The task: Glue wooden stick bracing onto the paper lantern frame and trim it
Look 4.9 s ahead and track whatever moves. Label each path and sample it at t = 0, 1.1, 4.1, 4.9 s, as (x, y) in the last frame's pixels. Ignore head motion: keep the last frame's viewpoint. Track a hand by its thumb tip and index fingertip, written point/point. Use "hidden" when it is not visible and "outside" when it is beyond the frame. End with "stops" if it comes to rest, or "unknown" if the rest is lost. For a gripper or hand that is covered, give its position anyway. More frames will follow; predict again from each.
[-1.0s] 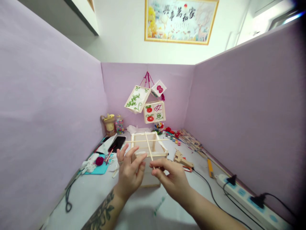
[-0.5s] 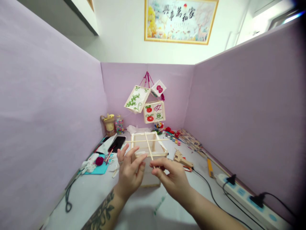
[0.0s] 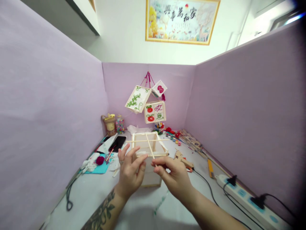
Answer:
long wooden stick: (151, 150) (156, 136) (124, 159) (115, 143)
left hand: (141, 161)/(147, 156) (129, 162)/(123, 154) (127, 151)/(125, 147) (118, 147)/(117, 142)
right hand: (154, 166)/(152, 165) (168, 163)/(163, 157) (188, 147)/(186, 144) (178, 161)/(181, 161)

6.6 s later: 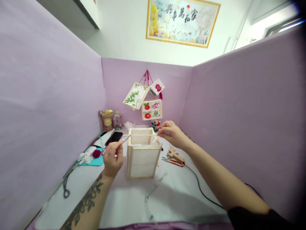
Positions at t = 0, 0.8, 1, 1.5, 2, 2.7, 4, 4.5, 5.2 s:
long wooden stick: (120, 144) (123, 147) (123, 147) (140, 162) (144, 155) (143, 153) (156, 190) (145, 166) (119, 154)
short wooden stick: (156, 139) (154, 142) (152, 143) (151, 144) (153, 141) (153, 141) hidden hidden hidden
left hand: (120, 146)/(123, 143) (123, 148)/(126, 144) (123, 149)/(127, 145) (143, 156)/(148, 149) (150, 149)/(149, 147) (150, 147)/(149, 147) (162, 185)/(162, 178) (141, 169)/(145, 169) (123, 161)/(127, 153)
right hand: (160, 134)/(158, 137) (158, 138)/(155, 141) (155, 139)/(154, 143) (153, 139)/(152, 144) (158, 134)/(153, 137) (163, 145)/(156, 141) (178, 181)/(176, 186) (173, 167)/(169, 160) (167, 160)/(165, 155)

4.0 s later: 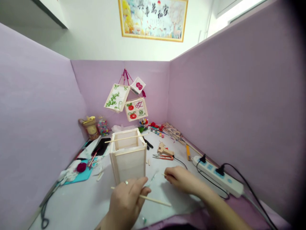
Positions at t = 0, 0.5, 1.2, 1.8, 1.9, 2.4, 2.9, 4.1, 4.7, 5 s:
long wooden stick: (142, 197) (129, 174) (104, 165) (90, 160) (93, 164) (120, 201) (98, 182) (129, 165) (139, 154) (139, 155)
short wooden stick: hidden hidden hidden hidden hidden (138, 189) (141, 141) (133, 149) (135, 145) (136, 143)
left hand: (147, 189)/(148, 181) (124, 178)/(129, 177) (105, 173)/(109, 164) (89, 164)/(85, 173) (84, 165)/(81, 175) (131, 203)/(121, 223) (107, 180)/(106, 192) (125, 163)/(130, 152) (131, 153)/(132, 151) (130, 153)/(131, 152)
right hand: (168, 178)/(167, 184) (158, 167)/(153, 161) (153, 161)/(152, 155) (153, 168)/(152, 169) (154, 168)/(153, 171) (141, 202)/(128, 193) (146, 132)/(144, 135) (137, 144)/(136, 148) (137, 141)/(135, 144) (150, 136)/(146, 134)

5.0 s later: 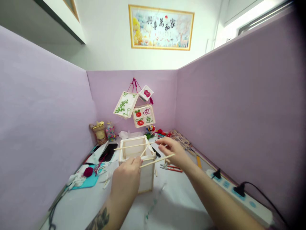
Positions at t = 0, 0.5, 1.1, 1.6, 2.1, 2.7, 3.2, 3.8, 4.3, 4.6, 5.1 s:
long wooden stick: (147, 164) (149, 164) (148, 166) (148, 164) (146, 164) (145, 158) stops
beige hot glue gun: (169, 162) (169, 162) (169, 162) (171, 158) (177, 138) (165, 147) stops
left hand: (138, 162)/(139, 160) (137, 162)/(139, 160) (138, 162)/(139, 161) (138, 162)/(139, 161) (138, 160)/(140, 159) (137, 158)/(137, 161) (135, 156)/(136, 160) (136, 155)/(136, 160) (136, 156)/(135, 160) stops
right hand: (159, 145)/(155, 142) (150, 159)/(146, 146) (165, 145)/(163, 142) (173, 165)/(173, 163) (176, 150)/(173, 144) (161, 154)/(162, 155) (161, 154)/(161, 156) (160, 154)/(162, 159) (161, 154)/(163, 158) (161, 154)/(162, 157) (160, 154)/(161, 156)

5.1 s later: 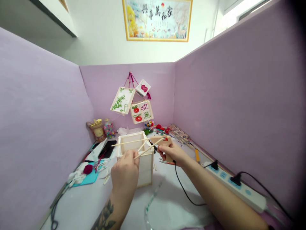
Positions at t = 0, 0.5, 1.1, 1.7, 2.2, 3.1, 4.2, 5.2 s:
long wooden stick: (142, 153) (143, 154) (131, 158) (137, 156) (135, 156) (135, 158) (136, 158) (112, 160)
beige hot glue gun: (163, 142) (163, 142) (158, 156) (155, 158) (154, 158) (156, 158) (165, 156) (162, 136)
left hand: (134, 154)/(134, 158) (136, 155)/(135, 157) (130, 158)/(133, 154) (131, 158)/(136, 151) (131, 158)/(134, 151) (129, 160)/(132, 155) (132, 160)/(133, 153) (121, 160)/(116, 156)
right hand: (158, 149)/(159, 151) (158, 149)/(158, 151) (152, 167)/(154, 168) (149, 169)/(152, 171) (150, 169)/(150, 169) (151, 169)/(149, 168) (157, 166)/(160, 167) (154, 142)/(150, 139)

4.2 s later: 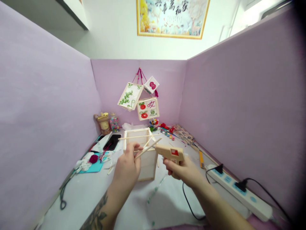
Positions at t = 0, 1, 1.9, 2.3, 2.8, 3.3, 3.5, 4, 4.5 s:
long wooden stick: (142, 152) (120, 151) (116, 153) (108, 154) (125, 140) (122, 140) (122, 140) (123, 141) (125, 139)
beige hot glue gun: (171, 153) (169, 133) (178, 128) (174, 154) stops
left hand: (137, 153)/(139, 147) (128, 152)/(122, 148) (124, 156)/(117, 151) (112, 160)/(116, 158) (115, 140)/(124, 139) (117, 139)/(123, 139) (116, 139)/(124, 138) (116, 141)/(126, 137) (121, 142)/(124, 140)
right hand: (162, 161)/(165, 163) (160, 139)/(156, 135) (173, 129)/(170, 127) (176, 158)/(177, 154) (169, 154)/(163, 151) (154, 159)/(146, 151) (151, 160)/(142, 150) (148, 162)/(139, 150) (147, 162)/(139, 150)

